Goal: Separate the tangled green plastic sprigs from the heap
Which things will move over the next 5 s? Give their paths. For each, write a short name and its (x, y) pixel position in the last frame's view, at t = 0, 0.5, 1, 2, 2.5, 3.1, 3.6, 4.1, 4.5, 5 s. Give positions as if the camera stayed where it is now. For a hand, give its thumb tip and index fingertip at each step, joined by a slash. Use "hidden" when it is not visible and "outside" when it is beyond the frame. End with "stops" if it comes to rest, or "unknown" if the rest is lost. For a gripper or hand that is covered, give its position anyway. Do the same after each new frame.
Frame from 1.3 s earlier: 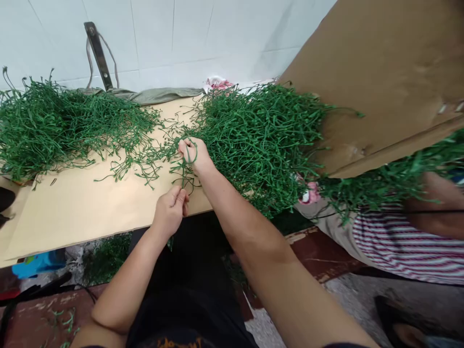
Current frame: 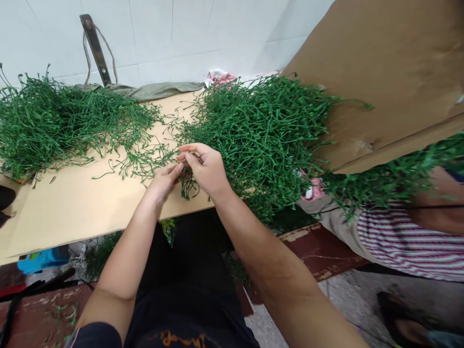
small tangle of green plastic sprigs: (185, 176) (172, 170) (181, 173) (176, 173) (178, 174) (173, 166) (178, 166) (181, 170) (173, 166) (181, 169)
left hand: (187, 162)/(188, 168) (167, 157)/(170, 160) (179, 154)/(179, 161) (176, 153)/(176, 160) (177, 157)/(178, 161) (171, 147)/(173, 152) (173, 152)/(177, 154) (177, 153)/(180, 156) (172, 155)/(172, 155) (179, 151)/(182, 155)
right hand: (185, 155)/(179, 151) (184, 189)/(171, 190) (193, 169)/(194, 164) (179, 181)/(182, 186) (182, 189)/(189, 197) (200, 194)/(206, 203) (229, 193)/(227, 199) (193, 169)/(192, 171) (184, 196)/(190, 207) (216, 179)/(216, 178)

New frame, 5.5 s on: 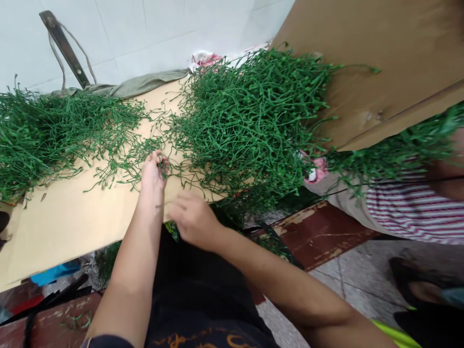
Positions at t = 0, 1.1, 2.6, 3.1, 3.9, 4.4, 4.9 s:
small tangle of green plastic sprigs: (164, 166) (166, 165) (174, 168) (176, 167) (174, 172) (165, 169) (164, 171)
left hand: (160, 151)/(161, 153) (162, 150)/(161, 149) (173, 153)/(169, 158) (177, 150)/(174, 156) (177, 148)/(179, 162) (157, 146)/(160, 163) (152, 146)/(152, 172)
right hand: (170, 207)/(172, 217) (167, 205)/(171, 215) (181, 176)/(187, 187) (190, 159)/(189, 168) (186, 159)/(183, 173) (204, 216)/(215, 225) (202, 181)/(203, 181)

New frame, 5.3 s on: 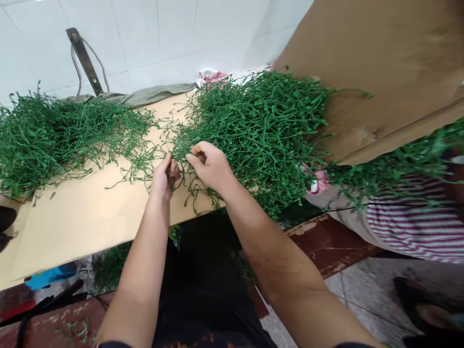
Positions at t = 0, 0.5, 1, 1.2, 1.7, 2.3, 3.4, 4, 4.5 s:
left hand: (169, 151)/(172, 173) (165, 149)/(179, 155) (170, 152)/(176, 159) (171, 151)/(176, 156) (170, 152)/(177, 153) (177, 154)/(180, 157) (162, 152)/(168, 160) (177, 158)/(181, 163) (170, 160)/(170, 163)
right hand: (187, 157)/(192, 160) (181, 167)/(185, 171) (176, 176)/(176, 183) (177, 178)/(178, 184) (184, 180)/(182, 185) (193, 168)/(194, 166) (177, 203)/(180, 214) (194, 171)/(194, 162) (179, 194)/(182, 204)

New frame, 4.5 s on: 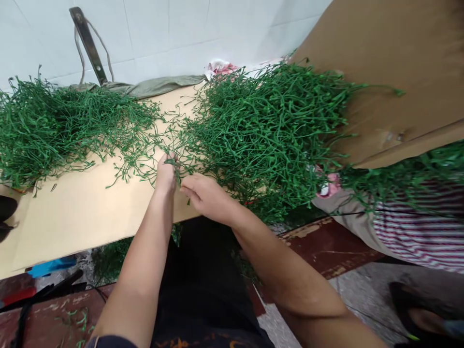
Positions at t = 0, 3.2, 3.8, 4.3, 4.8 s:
small tangle of green plastic sprigs: (175, 168) (183, 158) (183, 165) stops
left hand: (175, 154)/(174, 158) (186, 158)/(185, 161) (180, 147)/(184, 151) (180, 149)/(178, 154) (187, 150)/(181, 156)
right hand: (183, 190)/(186, 201) (184, 156)/(187, 153) (194, 161)/(198, 166) (202, 167)/(198, 174) (203, 168)/(203, 175)

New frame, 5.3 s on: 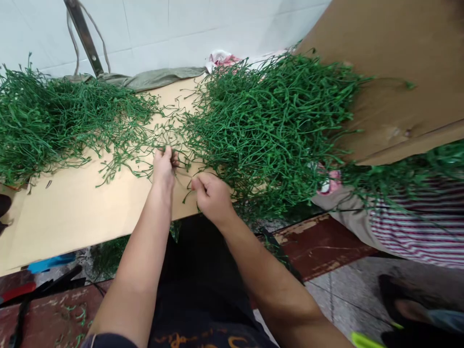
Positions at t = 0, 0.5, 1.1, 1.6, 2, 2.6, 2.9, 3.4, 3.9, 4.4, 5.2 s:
green plastic sprig with bud: hidden hidden (205, 153) (233, 176) hidden hidden hidden hidden hidden hidden hidden
left hand: (171, 142)/(168, 150) (182, 144)/(178, 149) (186, 143)/(181, 151) (176, 139)/(175, 152) (181, 143)/(181, 152) (182, 142)/(182, 151) (171, 140)/(168, 151) (181, 144)/(178, 152) (182, 142)/(179, 153) (183, 142)/(180, 153) (174, 135)/(185, 151)
right hand: (192, 181)/(193, 194) (231, 208)/(227, 199) (201, 153)/(195, 161) (224, 184)/(214, 194) (239, 194)/(233, 190) (198, 155)/(197, 159) (182, 191)/(185, 200) (234, 184)/(229, 184) (193, 160)/(197, 170) (204, 152)/(200, 157) (195, 167)/(198, 171)

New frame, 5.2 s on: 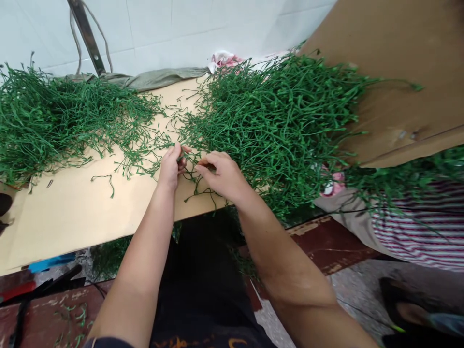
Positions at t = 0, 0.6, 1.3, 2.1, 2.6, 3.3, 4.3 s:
left hand: (177, 135)/(188, 151) (168, 135)/(185, 149) (187, 140)/(194, 153) (179, 141)/(182, 155) (195, 144)/(193, 157) (170, 142)/(175, 154) (185, 140)/(187, 154)
right hand: (197, 167)/(200, 172) (209, 162)/(212, 171) (204, 141)/(198, 150) (203, 146)/(200, 159) (189, 141)/(195, 147) (172, 191)/(190, 203) (196, 138)/(199, 153)

